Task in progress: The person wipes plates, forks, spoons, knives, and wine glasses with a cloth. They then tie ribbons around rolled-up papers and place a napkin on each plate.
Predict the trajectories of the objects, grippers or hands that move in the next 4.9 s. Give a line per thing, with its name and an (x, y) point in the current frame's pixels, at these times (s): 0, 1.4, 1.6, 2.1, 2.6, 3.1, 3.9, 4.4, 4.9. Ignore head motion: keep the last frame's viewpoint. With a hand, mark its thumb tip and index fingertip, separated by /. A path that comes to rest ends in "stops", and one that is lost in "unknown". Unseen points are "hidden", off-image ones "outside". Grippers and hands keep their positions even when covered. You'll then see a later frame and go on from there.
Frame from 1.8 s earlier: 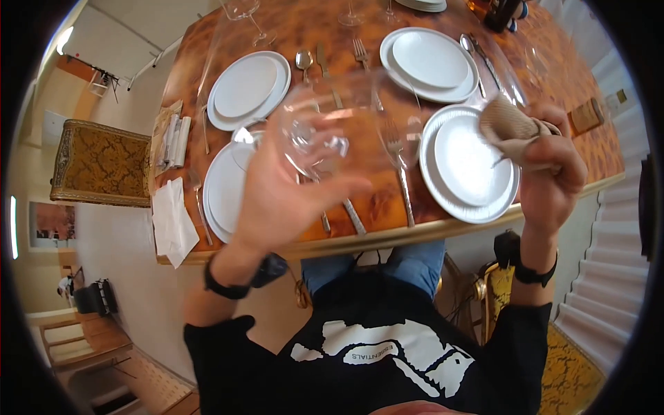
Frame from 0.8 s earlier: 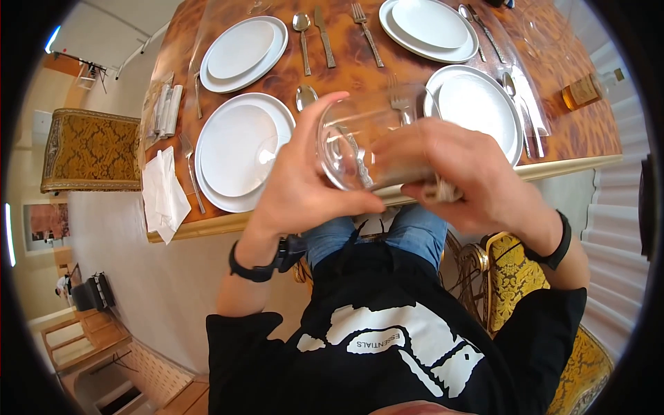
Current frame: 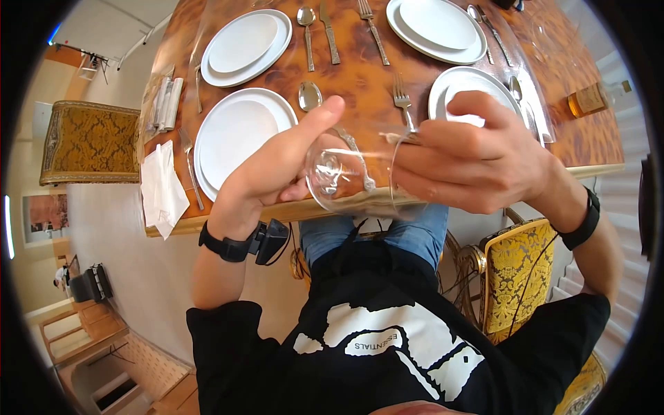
clear wine glass: (358, 171) outside outside outside stops
clear wine glass: outside outside outside outside outside (329, 96) (362, 136) (362, 149) (279, 19)
beige cloth: (420, 166) (582, 169) (574, 172) (566, 166) (567, 162) (382, 117) (408, 146) (388, 150) (573, 73)
left hand: (333, 99)/(352, 172) outside outside outside outside (354, 149)/(287, 64) (360, 172)/(357, 125) (339, 98)/(344, 148) (286, 64)/(271, 17)
right hand: (429, 168)/(411, 163) (587, 169)/(588, 155) (581, 171)/(581, 155) (570, 169)/(573, 155) (571, 170)/(574, 152) (414, 122)/(371, 101) (425, 166)/(413, 152) (430, 149)/(407, 136) (587, 110)/(553, 40)

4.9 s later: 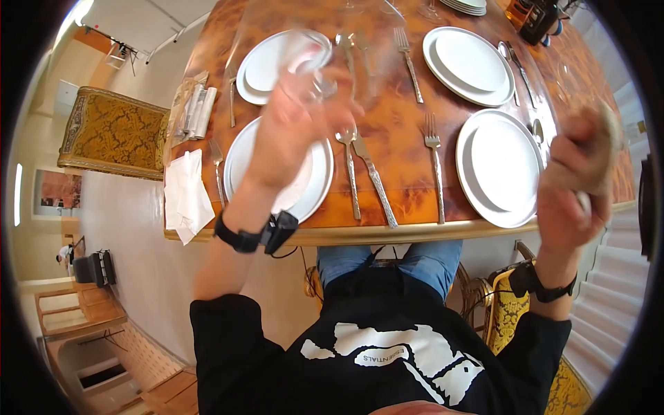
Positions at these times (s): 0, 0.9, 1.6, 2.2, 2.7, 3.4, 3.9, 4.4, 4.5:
clear wine glass: (332, 57) outside (297, 6) stops
beige cloth: (593, 140) (585, 230) (587, 222) (578, 162) stops
left hand: (342, 113)/(324, 53) outside outside (119, 130)/(140, 112) (183, 190)/(175, 190) (177, 130)/(174, 128) (165, 94)/(164, 94) (209, 113)/(202, 109) (209, 113)/(202, 109)
right hand: (600, 181)/(581, 108) (588, 236)/(585, 219) (593, 233)/(597, 219) (582, 174)/(587, 162) (572, 248)/(561, 249) (561, 246)/(560, 237) (559, 259)/(558, 252) (556, 250)/(554, 243) (556, 251)/(554, 244)

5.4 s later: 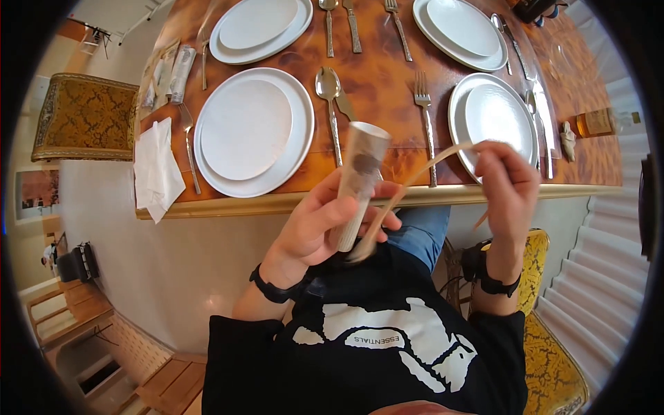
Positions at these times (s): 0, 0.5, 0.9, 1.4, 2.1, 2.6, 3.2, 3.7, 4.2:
rolled printed paper: (358, 185) (377, 183) (350, 162) (357, 156) (392, 161) (390, 171) (388, 153) (400, 173) (397, 172)
tan ribbon: (417, 174) (424, 164) (393, 175) (372, 166) (392, 176) (392, 204) (393, 194) (400, 161) (400, 161)
left hand: (350, 199)/(376, 176) (371, 222)/(404, 202) (323, 173)/(371, 144) (354, 174)/(351, 146) (370, 199)/(393, 158) (379, 195)/(388, 155) (370, 190)/(393, 151) (388, 206)/(396, 166) (389, 207)/(396, 164)
right hand: (485, 157)/(477, 150) (440, 166)/(429, 154) (425, 195)/(419, 189) (423, 200)/(422, 193) (403, 202)/(399, 177) (411, 196)/(410, 177) (407, 225)/(390, 203) (403, 196)/(411, 183) (408, 186)/(410, 177)

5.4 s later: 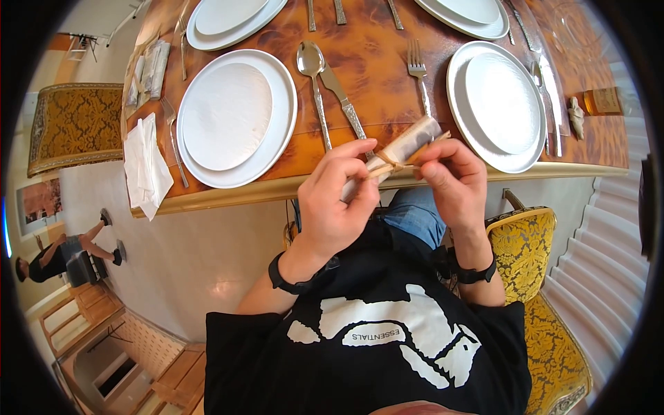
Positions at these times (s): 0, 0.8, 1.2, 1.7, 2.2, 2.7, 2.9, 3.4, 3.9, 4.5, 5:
rolled printed paper: (394, 156) (251, 97) (172, 51) stops
rolled printed paper: (160, 66) (160, 66) (160, 68) (160, 69) (97, 73) (115, 65) (110, 66) (78, 62) (273, 89) (378, 139) (350, 116)
tan ribbon: (392, 162) (214, 55) (177, 41) (175, 49) stops
tan ribbon: hidden hidden hidden hidden hidden (127, 82) (121, 95) (103, 98) (315, 135) (394, 144) (363, 149)
left hand: (373, 178)/(369, 172) (259, 126)/(261, 99) (175, 46)/(165, 59) (162, 71)/(152, 73) (112, 72)/(112, 76) (120, 75)/(115, 77) (112, 74)/(107, 77) (89, 64)/(89, 68) (304, 141)/(296, 124) (346, 151)/(404, 150) (346, 142)/(341, 109)
right hand: (422, 166)/(422, 158) (448, 153)/(441, 140) (471, 165)/(463, 157) (486, 162)/(477, 155) (504, 167)/(496, 157) (500, 167)/(491, 160) (498, 170)/(490, 160) (511, 176)/(503, 165) (327, 150)/(322, 98) (411, 149)/(399, 136) (427, 189)/(425, 184)

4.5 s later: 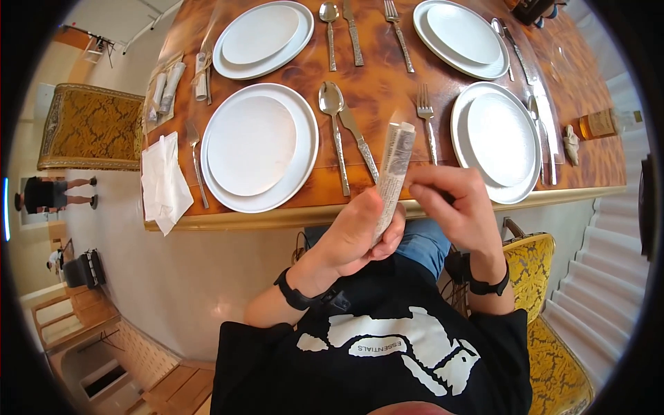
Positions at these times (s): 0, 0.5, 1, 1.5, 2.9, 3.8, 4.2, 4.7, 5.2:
rolled printed paper: (392, 178) (365, 157) (415, 172) (413, 179) (410, 183) (414, 187) (414, 211) (410, 216) (391, 209)
tan ribbon: (406, 183) (379, 185) (382, 175) (389, 184) (409, 186) (417, 185) (411, 199) (402, 204) (396, 196)
left hand: (368, 188)/(413, 187) (363, 179)/(359, 149) (387, 213)/(398, 176) (397, 213)/(404, 178) (391, 203)/(386, 198) (399, 211)/(396, 189) (393, 212)/(395, 210) (383, 209)/(383, 202) (383, 221)/(384, 189)
right hand: (419, 187)/(409, 176) (431, 221)/(429, 216) (398, 237)/(388, 209) (413, 205)/(415, 197) (424, 195)/(419, 188) (435, 190)/(434, 185) (435, 185)/(439, 182) (426, 199)/(429, 196) (409, 210)/(415, 208)

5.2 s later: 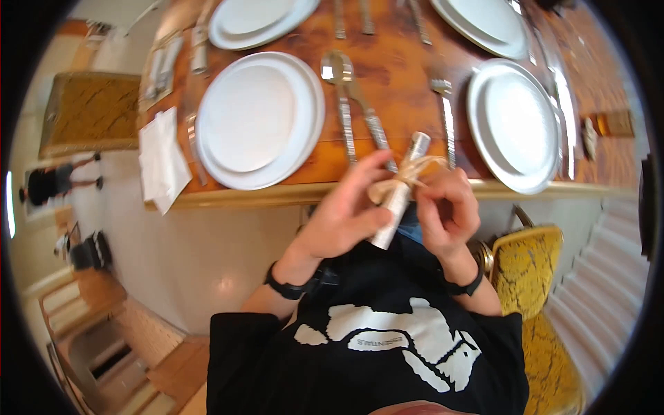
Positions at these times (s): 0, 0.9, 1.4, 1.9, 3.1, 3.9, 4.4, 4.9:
rolled printed paper: (400, 190) (179, 140) (185, 150) stops
rolled printed paper: (168, 64) (168, 64) (168, 64) (169, 60) (97, 52) (317, 101) (398, 155) (386, 133)
tan ribbon: (407, 176) (183, 131) stops
tan ribbon: hidden hidden hidden hidden (128, 60) (434, 157) (421, 170) (390, 162)
left hand: (391, 204)/(394, 168) (185, 144)/(173, 142) (154, 157)/(145, 158) (158, 73)/(149, 71) (113, 58)/(115, 58) (364, 152)/(355, 150) (360, 153)/(430, 140) (381, 154)/(379, 125)
right hand: (421, 193)/(428, 191) (457, 194)/(460, 174) (475, 192)/(470, 175) (491, 207)/(484, 193) (503, 192)/(496, 183) (473, 157)/(468, 146) (442, 181)/(438, 176) (438, 227)/(439, 221)

